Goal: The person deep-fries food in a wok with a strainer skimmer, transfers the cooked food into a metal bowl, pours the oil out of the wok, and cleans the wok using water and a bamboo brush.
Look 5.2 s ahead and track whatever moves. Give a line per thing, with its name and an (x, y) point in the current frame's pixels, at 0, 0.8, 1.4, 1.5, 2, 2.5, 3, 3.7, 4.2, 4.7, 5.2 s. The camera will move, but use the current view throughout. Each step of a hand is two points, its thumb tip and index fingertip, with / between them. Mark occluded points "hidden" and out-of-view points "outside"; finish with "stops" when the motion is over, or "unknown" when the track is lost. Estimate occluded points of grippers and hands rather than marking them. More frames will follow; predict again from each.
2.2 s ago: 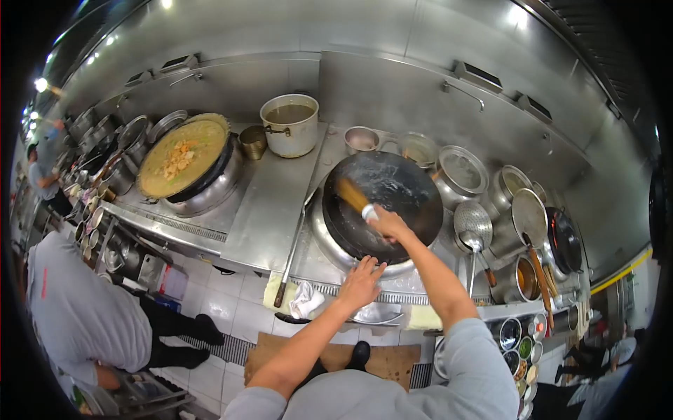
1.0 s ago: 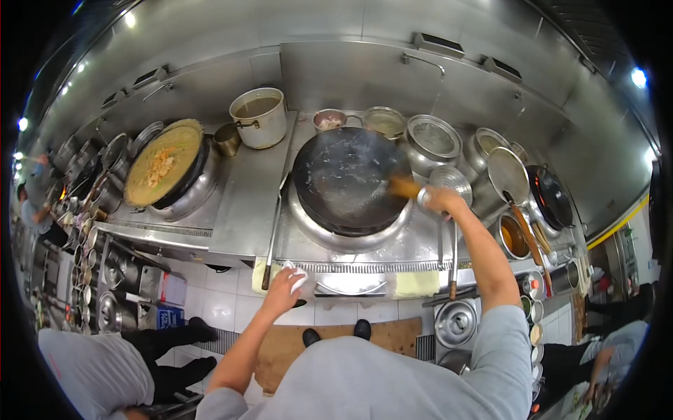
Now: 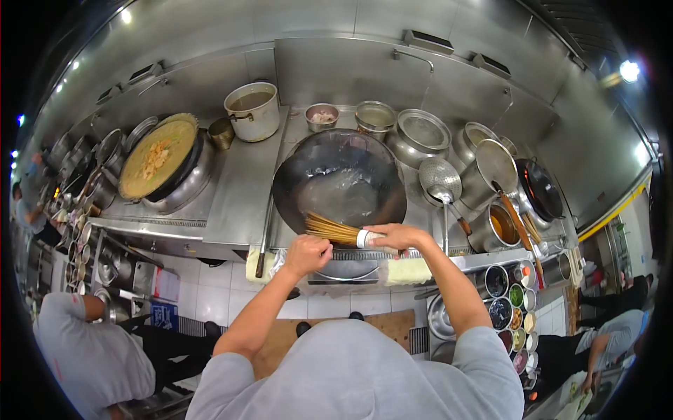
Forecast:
black wok: (339, 187) (356, 185) (342, 172) (342, 171) (344, 172) (346, 181) (366, 177) (355, 176) (349, 182) (333, 192) (343, 170)
bamboo wok brush: (341, 232) (427, 173) (392, 155) (377, 155) (420, 204) (398, 187) (377, 176) (363, 234) (404, 207) (474, 194) (423, 195)
left hand: (332, 243)/(325, 245) (362, 198)/(350, 202) (360, 218)/(357, 218) (361, 216)/(358, 212) (325, 203)/(338, 209) (302, 167)/(308, 182) (361, 166)/(352, 185) (331, 146)/(330, 165) (326, 151)/(324, 170) (272, 156)/(277, 172) (327, 202)/(332, 206)
right hand: (371, 240)/(367, 223) (427, 191)/(432, 184) (399, 188)/(412, 168) (390, 188)/(402, 166) (422, 235)/(433, 223) (403, 230)/(414, 209) (370, 196)/(378, 188) (390, 254)/(392, 239) (393, 240)/(403, 228) (461, 217)/(470, 212) (398, 217)/(406, 219)

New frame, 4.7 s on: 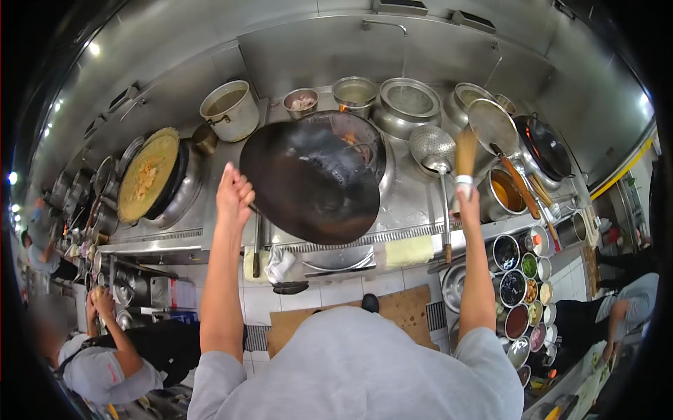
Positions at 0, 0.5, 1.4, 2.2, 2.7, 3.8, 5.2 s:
black wok: (310, 182) (322, 155) (321, 154) (323, 160) stops
bamboo wok brush: (465, 163) (412, 171) (318, 122) (360, 125) (415, 169) (409, 215) (409, 215)
beige hand towel: hidden hidden hidden hidden hidden (346, 292) (337, 282)
left hand: (229, 163)/(236, 178) (304, 194)/(309, 198) (261, 305)/(254, 296) (333, 208)/(338, 202) (284, 316)/(279, 303) (326, 291)/(339, 293) (318, 313)/(320, 305)
right hand: (455, 190)/(466, 182) (388, 197)/(398, 197) (323, 149)/(332, 139) (352, 148)/(365, 136) (405, 187)/(411, 189) (327, 302)/(318, 302) (327, 324)/(320, 325)

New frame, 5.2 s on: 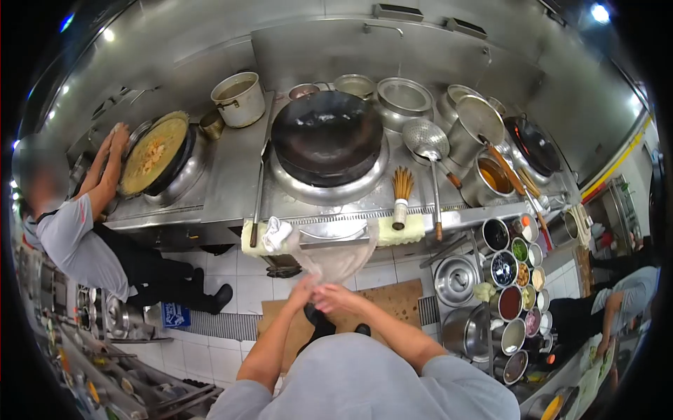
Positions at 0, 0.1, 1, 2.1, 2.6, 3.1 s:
left hand: (312, 281)/(314, 275) (306, 307)/(308, 302) (252, 300)/(253, 299) (263, 309)/(267, 311) (271, 363)/(274, 363) (283, 359)/(283, 360)
right hand: (321, 287)/(314, 290) (347, 300)/(344, 296) (339, 256)/(337, 256) (388, 247)/(392, 245) (383, 251)/(388, 249) (372, 273)/(371, 274)

